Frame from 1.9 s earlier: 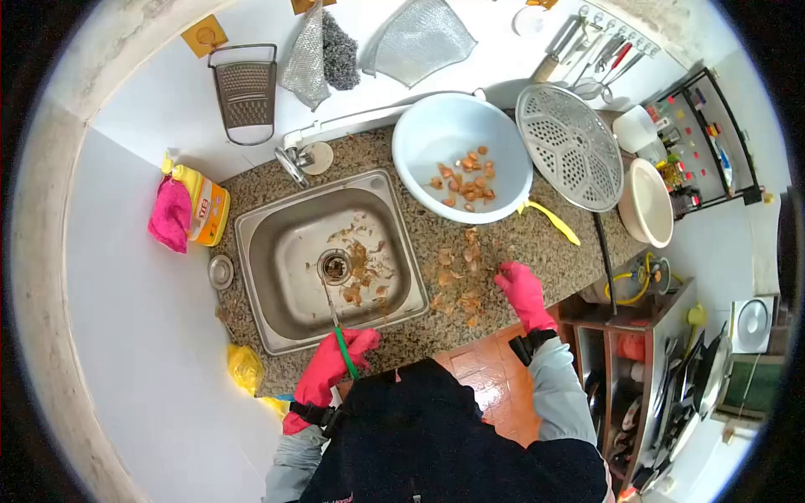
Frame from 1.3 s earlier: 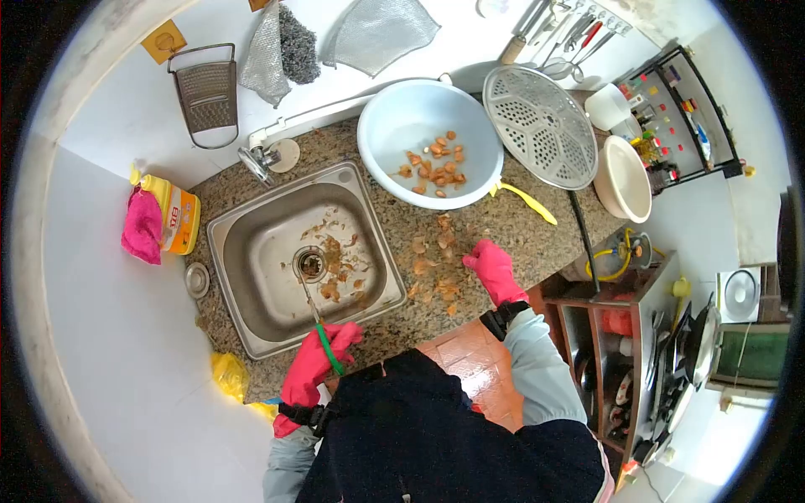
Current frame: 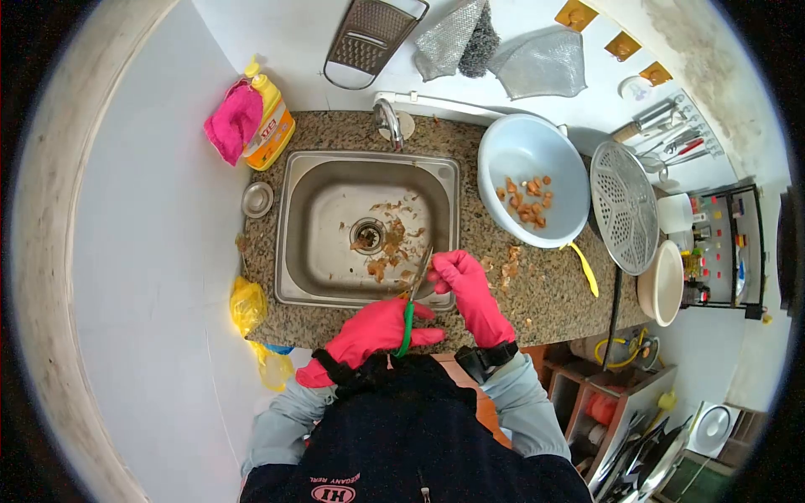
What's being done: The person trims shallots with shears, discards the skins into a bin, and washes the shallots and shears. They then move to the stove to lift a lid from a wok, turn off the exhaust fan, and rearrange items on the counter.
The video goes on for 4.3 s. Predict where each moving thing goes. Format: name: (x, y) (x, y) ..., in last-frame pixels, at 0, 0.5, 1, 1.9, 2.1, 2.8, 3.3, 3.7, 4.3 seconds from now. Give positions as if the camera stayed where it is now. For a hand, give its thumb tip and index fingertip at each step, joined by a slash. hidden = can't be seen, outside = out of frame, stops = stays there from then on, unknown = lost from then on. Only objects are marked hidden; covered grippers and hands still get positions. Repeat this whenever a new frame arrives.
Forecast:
green and yellow handled shears: (410, 304) (406, 309) (406, 312) (415, 307) (413, 307) (406, 300) (377, 289) (389, 289) (397, 293)
left hand: (435, 338)/(426, 323) (426, 350)/(430, 324) (426, 354)/(423, 321) (433, 337)/(425, 318) (428, 334)/(424, 315) (414, 325)/(420, 317) (394, 307)/(402, 308) (408, 304)/(413, 307) (416, 307)/(419, 312)
right hand: (439, 259)/(437, 263) (435, 262)/(432, 264) (441, 257)/(438, 256) (434, 261)/(433, 260) (436, 260)/(434, 260) (436, 260)/(436, 260) (524, 287)/(530, 288) (527, 302)/(529, 301) (512, 293)/(512, 293)

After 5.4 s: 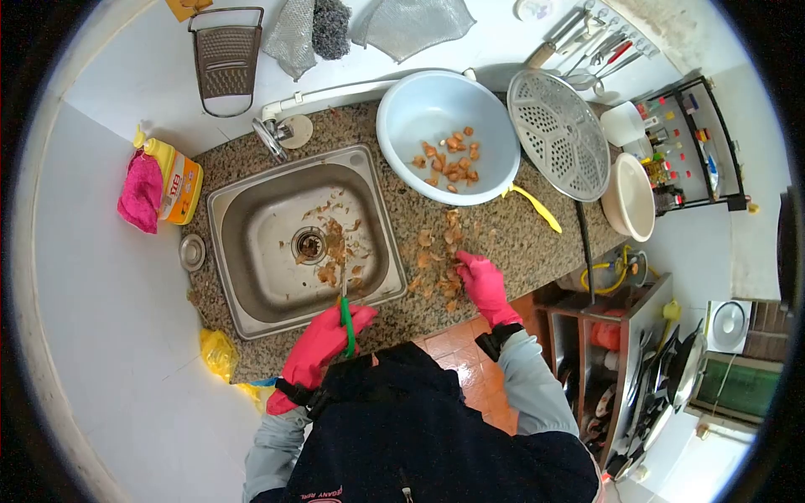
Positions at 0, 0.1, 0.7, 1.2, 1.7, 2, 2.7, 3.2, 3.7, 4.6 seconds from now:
green and yellow handled shears: (345, 303) (346, 301) (340, 303) (337, 302) (346, 304) (337, 304) (330, 310) (330, 308) (325, 305) (284, 300)
small shallot: hidden hidden (471, 259) (471, 260) (384, 247) (352, 262) (347, 248) (344, 252) (340, 254) (364, 265)
left hand: (365, 313)/(371, 314) (367, 314)/(372, 313) (359, 315)/(366, 316) (357, 315)/(365, 315) (373, 327)/(373, 320) (365, 328)/(365, 317) (362, 350)/(359, 303) (362, 346)/(356, 298) (355, 335)/(353, 306) (297, 275)/(320, 276)
right hand: (461, 269)/(462, 255) (462, 270)/(462, 256) (474, 258)/(475, 254) (475, 254)/(477, 247) (395, 244)/(388, 248) (359, 253)/(355, 256) (356, 238)/(349, 241) (347, 250)/(347, 253) (341, 249)/(344, 251) (374, 254)/(368, 251)

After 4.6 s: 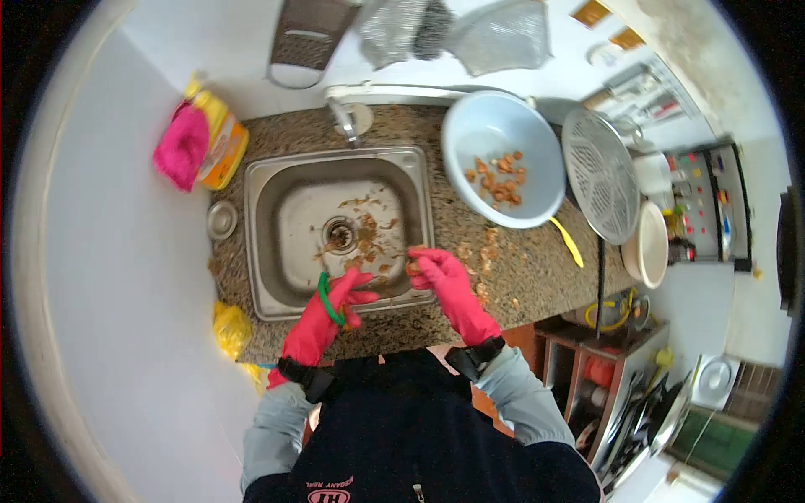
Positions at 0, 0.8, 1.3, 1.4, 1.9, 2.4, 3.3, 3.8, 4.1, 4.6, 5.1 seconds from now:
green and yellow handled shears: (327, 289) (330, 292) (323, 296) (326, 295) (321, 294) (331, 294) (314, 303) (287, 294) (260, 293) (266, 301) (266, 296)
bunch of shallot skins: (482, 260) (482, 260) (482, 260) (488, 274) (407, 256) (398, 255) (368, 247) (368, 247) (368, 247) (359, 258) (345, 247)
left hand: (349, 267)/(367, 271) (361, 280)/(369, 281) (352, 285)/(359, 285) (356, 283)/(362, 283) (351, 282)/(357, 281) (363, 281)/(369, 283) (343, 293)/(351, 292) (315, 287)/(317, 286) (280, 282)/(281, 281) stops
right hand: (424, 259)/(416, 254) (544, 210)/(550, 198) (516, 296)/(536, 287) (496, 290)/(518, 278) (516, 261)/(534, 247) (439, 273)/(439, 241) (427, 305)/(428, 297) (401, 264)/(400, 258) (385, 214)/(386, 212) (376, 249)/(373, 241) (353, 218)/(354, 210)

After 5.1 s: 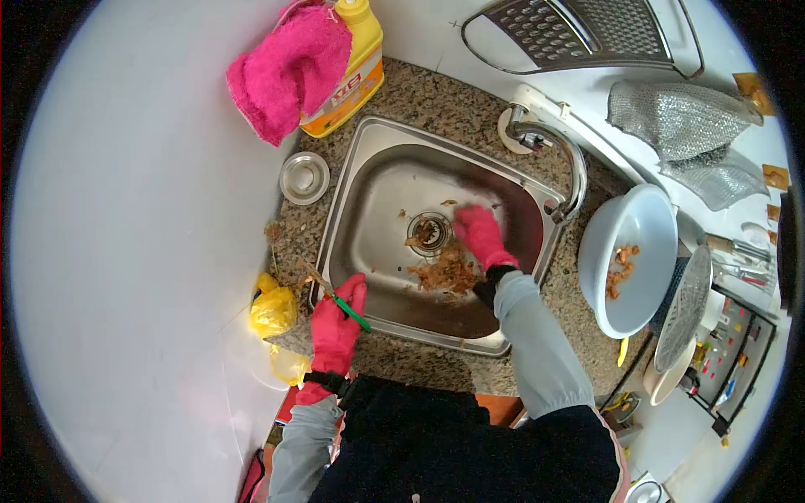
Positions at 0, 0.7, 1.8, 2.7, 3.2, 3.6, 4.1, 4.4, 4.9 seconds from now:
bunch of shallot skins: (445, 270) (421, 283) (425, 292) (439, 285) (429, 295) (458, 288) (437, 307) (445, 321) (451, 313)
right hand: (455, 226)/(459, 216) (421, 234)/(423, 232) (426, 271)/(424, 265) (448, 256)/(449, 252) (410, 275)/(413, 269) (464, 233)/(471, 222) (415, 298)/(420, 292) (420, 312)/(431, 313) (434, 292)/(433, 303)

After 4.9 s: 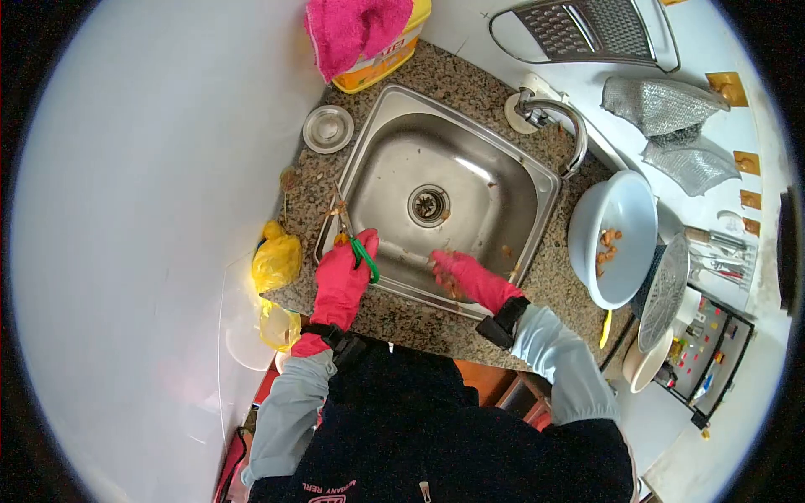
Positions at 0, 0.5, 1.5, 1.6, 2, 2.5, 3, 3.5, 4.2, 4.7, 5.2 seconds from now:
green and yellow handled shears: (355, 243) (370, 293) (341, 452) (340, 455) (339, 444) (338, 431) (330, 443) (337, 471) (447, 338) (483, 261) (504, 222)
bunch of shallot skins: (449, 278) (474, 257) (332, 374) (327, 369) (316, 355) (309, 344) (309, 344) (309, 344) hidden hidden hidden
left hand: (373, 244)/(368, 233) (391, 299)/(396, 287) (349, 455)/(354, 446) (345, 457)/(351, 448) (337, 446)/(340, 435) (333, 432)/(337, 423) (329, 445)/(333, 436) (351, 481)/(355, 467) (438, 326)/(475, 333) (474, 245)/(500, 238) (482, 190)/(532, 222)
right hand: (438, 251)/(435, 264) (472, 237)/(467, 255) (299, 406)/(313, 408) (298, 402)/(311, 405) (291, 390)/(300, 390) (295, 371)/(300, 365) (294, 399)/(298, 396) (338, 436)/(334, 425) (566, 164)/(559, 153) (550, 134)/(544, 120) (561, 180)/(551, 170)

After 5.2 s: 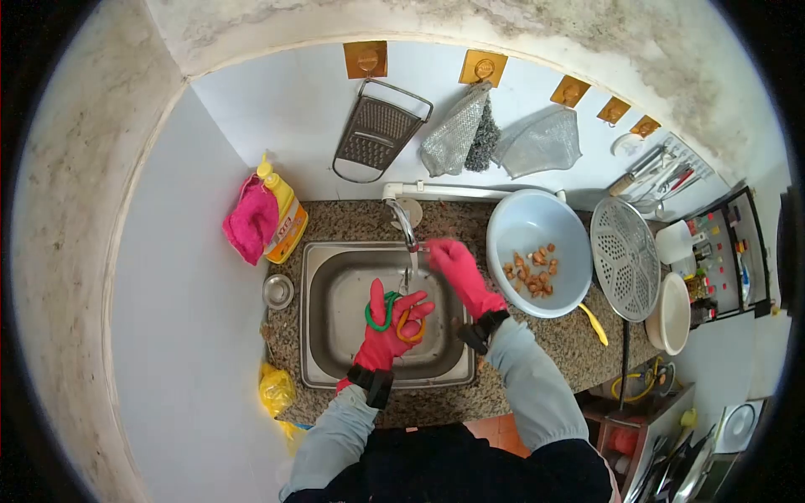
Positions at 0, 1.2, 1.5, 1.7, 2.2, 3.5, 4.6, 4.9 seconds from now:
green and yellow handled shears: (399, 304) (400, 309) (408, 313) (408, 315) (405, 312) (410, 315) (376, 312) (400, 308)
left hand: (373, 291)/(420, 293) (378, 302)/(408, 302) (396, 299)/(414, 294) (398, 311)/(408, 312) (387, 310)/(402, 311) (393, 307)/(392, 326) (359, 318)/(352, 343) (392, 305)/(383, 330)
right hand: (433, 250)/(428, 246) (426, 280)/(412, 287) (422, 284)/(407, 292) (422, 286)/(409, 292) (418, 284)/(408, 293) (420, 278)/(409, 281) (417, 267)/(414, 274) (417, 310)/(423, 288)

